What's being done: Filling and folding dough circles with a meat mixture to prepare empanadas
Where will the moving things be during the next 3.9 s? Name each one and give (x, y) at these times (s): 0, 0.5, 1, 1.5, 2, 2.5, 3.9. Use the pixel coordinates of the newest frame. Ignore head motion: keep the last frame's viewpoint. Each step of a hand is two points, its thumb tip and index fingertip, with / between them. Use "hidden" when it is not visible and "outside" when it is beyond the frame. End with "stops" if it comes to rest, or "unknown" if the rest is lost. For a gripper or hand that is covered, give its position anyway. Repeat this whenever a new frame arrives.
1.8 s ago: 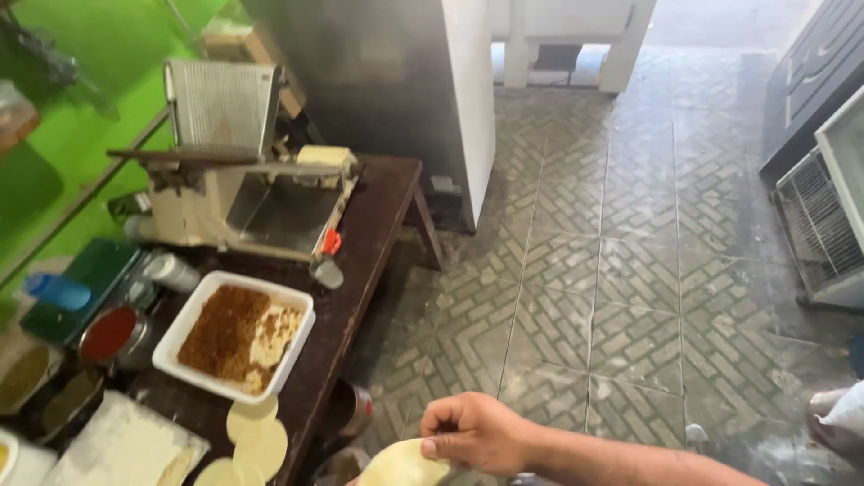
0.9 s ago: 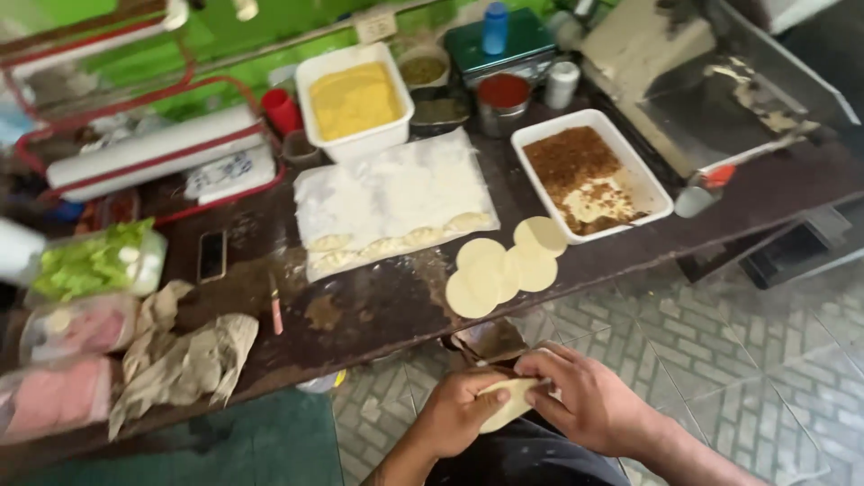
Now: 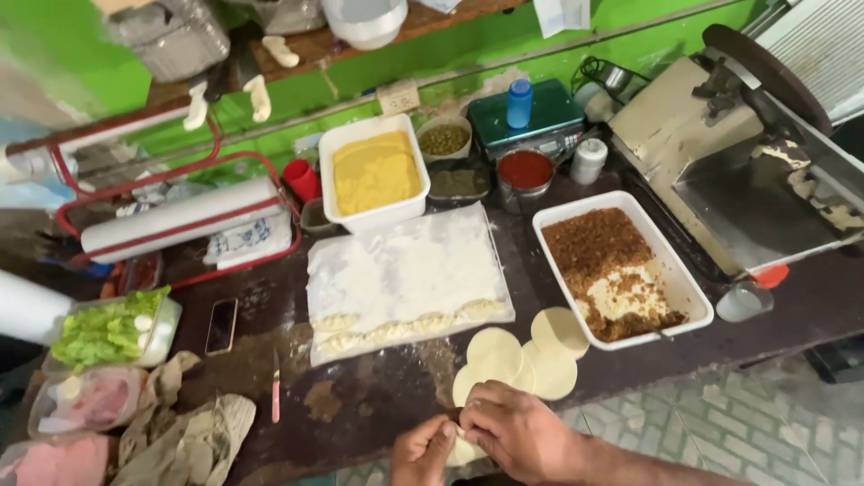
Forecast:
crimped empanada: (466, 447) (509, 368) (494, 351) (401, 350) (382, 312) (390, 319) (392, 320)
dough circle / empanada: (494, 354) (494, 354) (494, 354) (494, 354) (494, 354) (494, 354) (458, 424)
left hand: (454, 428)/(460, 449) (488, 366)/(494, 363) (481, 335)/(479, 329) (400, 337)/(416, 349) (362, 307)/(375, 299) (388, 326)/(387, 327) (462, 426)/(463, 407)
right hand: (464, 432)/(474, 437) (507, 356)/(509, 345) (479, 334)/(481, 330) (401, 342)/(407, 342) (406, 322)/(404, 314) (401, 326)/(403, 323) (487, 425)/(477, 421)

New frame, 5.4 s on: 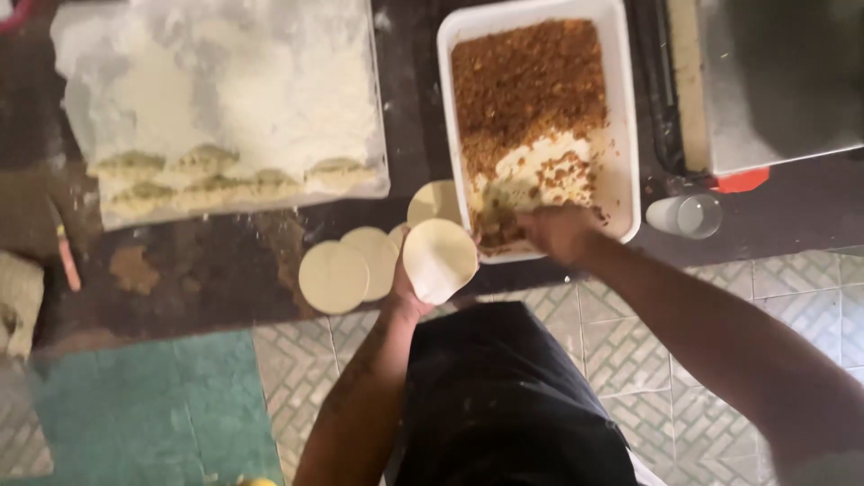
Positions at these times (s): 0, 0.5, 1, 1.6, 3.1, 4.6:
dough circle / empanada: (439, 259) (445, 259) (507, 211) (518, 214) (488, 184) (258, 386)
metal spoon: (508, 216) (520, 224) (533, 191) (527, 200) (524, 227) (593, 229)
left hand: (408, 221)/(458, 222) (412, 217)/(462, 222) (464, 175)/(517, 153) (470, 160)/(510, 157) (421, 146)/(488, 125) (362, 315)/(324, 245)
right hand: (533, 221)/(534, 216) (528, 223)/(525, 227) (557, 229)/(544, 211) (545, 245)/(533, 215) (538, 260)/(523, 239) (359, 402)/(410, 401)

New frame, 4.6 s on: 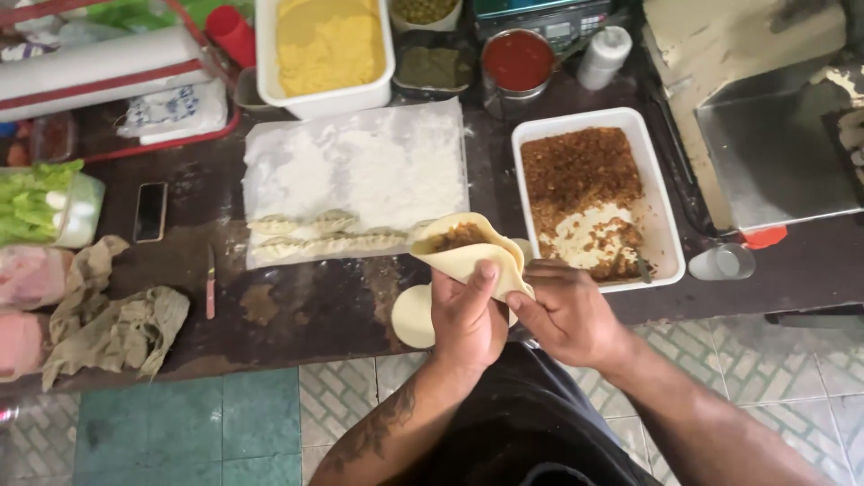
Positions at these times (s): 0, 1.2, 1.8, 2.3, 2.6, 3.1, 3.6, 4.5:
dough circle / empanada: (468, 252) (335, 404) (344, 439) (325, 369) (333, 358) (307, 344) (307, 371) (355, 393)
left hand: (495, 264)/(464, 228) (329, 440)/(360, 388) (353, 435)/(363, 410) (331, 405)/(337, 356) (343, 383)/(341, 340) (333, 379)/(314, 343) (226, 433)/(279, 378) (346, 399)/(364, 384)
right hand: (506, 299)/(533, 314) (316, 416)/(375, 408) (326, 402)/(368, 403) (348, 411)/(327, 345) (369, 394)/(369, 322) (356, 405)/(362, 379) (384, 359)/(385, 358) (372, 389)/(372, 377)

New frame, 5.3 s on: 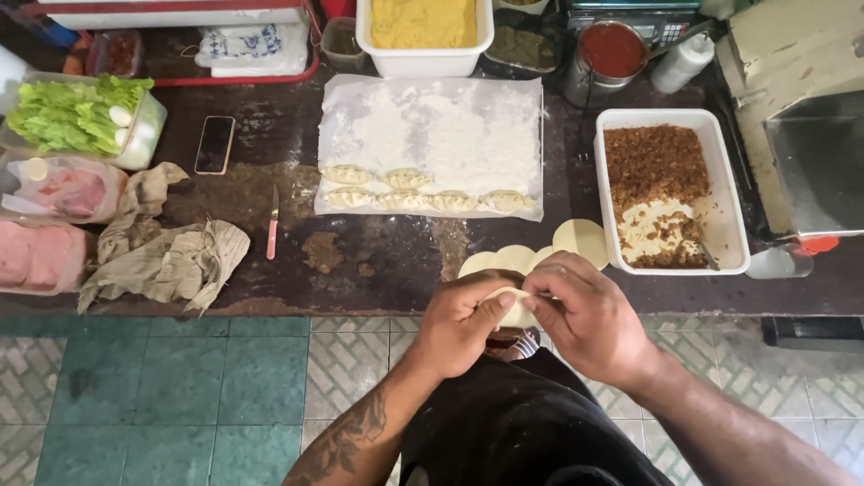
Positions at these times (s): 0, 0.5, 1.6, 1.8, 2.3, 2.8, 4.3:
dough circle / empanada: (512, 306) (537, 301) (580, 229) (538, 218) (455, 174) (458, 169) (484, 167)
dough circle / empanada: (516, 259) (516, 259) (516, 259) (516, 259) (516, 259) (510, 254) (627, 298)
left hand: (509, 297)/(523, 300) (540, 304)/(527, 259) (572, 212)/(576, 218) (536, 215)/(537, 210) (445, 183)/(449, 174) (457, 181)/(456, 180) (562, 311)/(598, 283)
right hand: (526, 299)/(525, 296) (548, 295)/(550, 288) (572, 215)/(571, 210) (539, 218)/(544, 201) (468, 181)/(469, 178) (508, 269)/(513, 246) (649, 233)/(649, 219)

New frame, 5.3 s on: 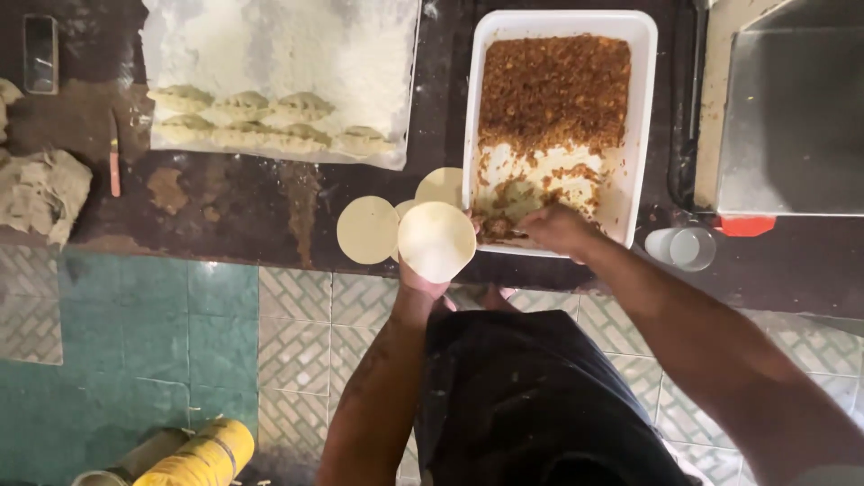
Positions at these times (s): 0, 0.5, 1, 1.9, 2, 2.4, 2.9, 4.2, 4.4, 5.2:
dough circle / empanada: (436, 242) (523, 177) (489, 193) (450, 203) (457, 198) (515, 177) (512, 192) (96, 385) (66, 407) outside
metal spoon: (513, 229) (533, 176) (522, 207) (544, 221) (551, 208) (529, 196) (534, 189) (594, 246) stops
left hand: (394, 227)/(435, 206) (476, 159)/(522, 139) (446, 167)/(477, 152) (403, 184)/(455, 163) (412, 178)/(461, 157) (463, 152)/(511, 133) (453, 162)/(502, 137) (265, 310)/(235, 252) (240, 345)/(225, 269) (140, 395)/(198, 338)
right hand: (526, 222)/(520, 220) (568, 221)/(555, 193) (564, 247)/(549, 219) (571, 230)/(553, 214) (585, 233)/(570, 218) (559, 248)/(547, 222) (559, 235)/(549, 203) (220, 384)/(288, 362) (199, 394)/(265, 386) (156, 406)/(223, 402)

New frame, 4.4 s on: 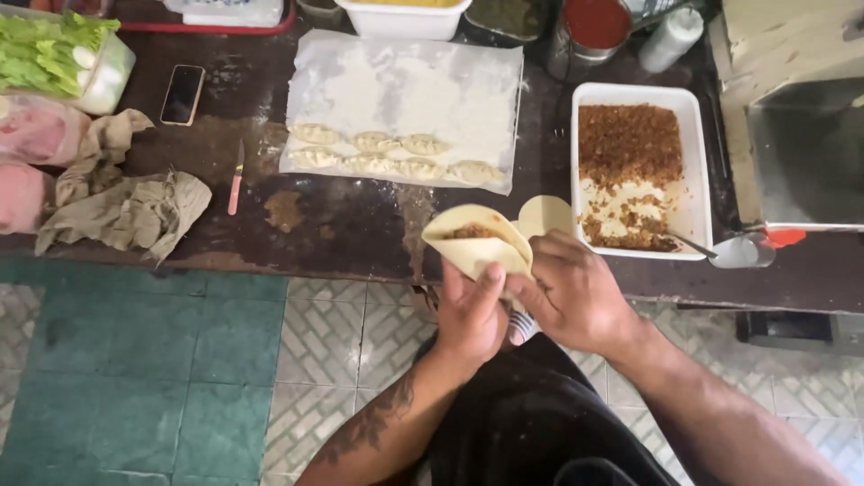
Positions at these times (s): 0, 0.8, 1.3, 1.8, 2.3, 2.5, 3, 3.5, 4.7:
dough circle / empanada: (478, 243) (462, 287) (495, 295) (482, 329) (467, 257) (467, 252) (456, 242) (470, 209) (585, 191)
left hand: (499, 264)/(461, 214) (448, 286)/(469, 254) (500, 311)/(501, 283) (491, 329)/(496, 303) (479, 309)/(471, 243) (487, 290)/(472, 240) (492, 272)/(465, 244) (514, 227)/(483, 216) (593, 185)/(598, 165)
right hand: (510, 279)/(542, 287) (468, 293)/(510, 299) (489, 289)/(532, 295) (481, 285)/(515, 300) (501, 276)/(504, 196) (509, 288)/(491, 222) (504, 289)/(510, 202) (529, 257)/(522, 251) (590, 178)/(582, 176)

